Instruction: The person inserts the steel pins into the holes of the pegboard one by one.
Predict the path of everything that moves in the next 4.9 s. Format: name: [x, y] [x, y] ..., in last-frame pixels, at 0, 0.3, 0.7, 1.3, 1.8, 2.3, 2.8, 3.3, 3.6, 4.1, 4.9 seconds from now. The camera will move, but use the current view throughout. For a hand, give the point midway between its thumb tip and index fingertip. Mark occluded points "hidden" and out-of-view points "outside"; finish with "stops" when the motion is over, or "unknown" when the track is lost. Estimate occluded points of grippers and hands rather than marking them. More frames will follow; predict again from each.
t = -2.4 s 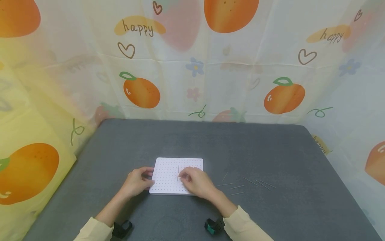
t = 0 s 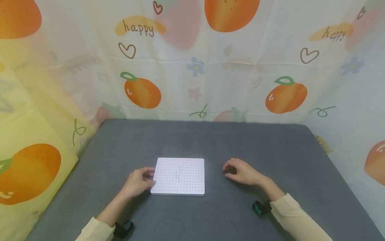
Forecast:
steel pin: [227, 176] [227, 176] [227, 176] [226, 177] [226, 176] [224, 170] [223, 165] [217, 165] [211, 167] [201, 168] [187, 170]
right hand: [221, 172] [221, 174] [221, 175] [223, 176] [223, 175] [223, 169] [221, 166] [214, 166] [209, 166] [199, 166] [185, 167]

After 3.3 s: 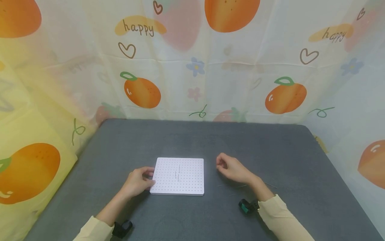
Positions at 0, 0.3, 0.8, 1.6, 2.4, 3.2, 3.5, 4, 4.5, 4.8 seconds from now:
steel pin: [217, 165] [211, 168] [201, 168] [187, 170] [182, 171] stops
right hand: [214, 166] [208, 166] [198, 166] [185, 167] [180, 170] [179, 172] [180, 172] [181, 172] [190, 172] [196, 171]

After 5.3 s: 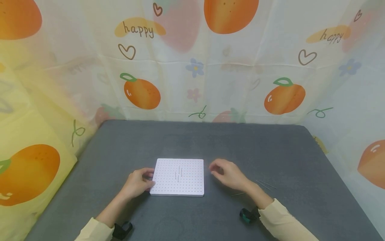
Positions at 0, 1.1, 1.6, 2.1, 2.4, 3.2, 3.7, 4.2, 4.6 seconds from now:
steel pin: [226, 185] [226, 185] [226, 185] [224, 185] [224, 185] [224, 185] [223, 179] [221, 172] [218, 169]
right hand: [207, 171] [221, 181] [221, 182] [222, 184] [223, 185] [222, 183] [220, 178] [219, 171] [215, 168]

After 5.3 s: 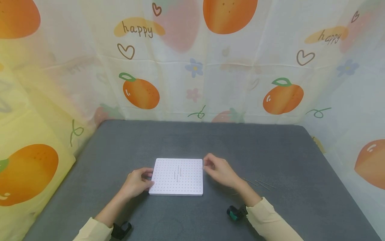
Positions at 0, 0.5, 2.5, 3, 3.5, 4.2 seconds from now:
steel pin: [204, 167] [194, 168] [183, 171] stops
right hand: [201, 166] [192, 165] [181, 169] [181, 169] [185, 169] [198, 172]

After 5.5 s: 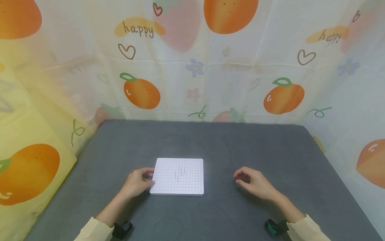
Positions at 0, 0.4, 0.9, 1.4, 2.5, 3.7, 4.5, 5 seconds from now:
steel pin: [236, 187] [236, 187] [236, 187] [237, 188] [235, 185] [220, 174] [203, 174] [194, 174]
right hand: [231, 179] [233, 183] [233, 186] [234, 187] [232, 183] [217, 174] [200, 172] [192, 173]

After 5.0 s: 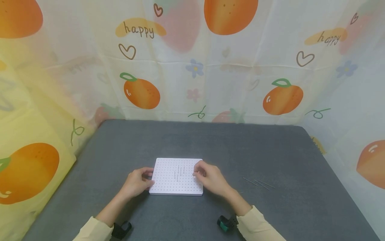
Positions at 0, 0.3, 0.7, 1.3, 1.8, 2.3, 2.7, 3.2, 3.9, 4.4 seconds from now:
steel pin: [194, 174] [190, 174] [186, 175] stops
right hand: [191, 173] [188, 172] [184, 173] [182, 173] [181, 174] [182, 174] [186, 174] [195, 172] [214, 175] [226, 182]

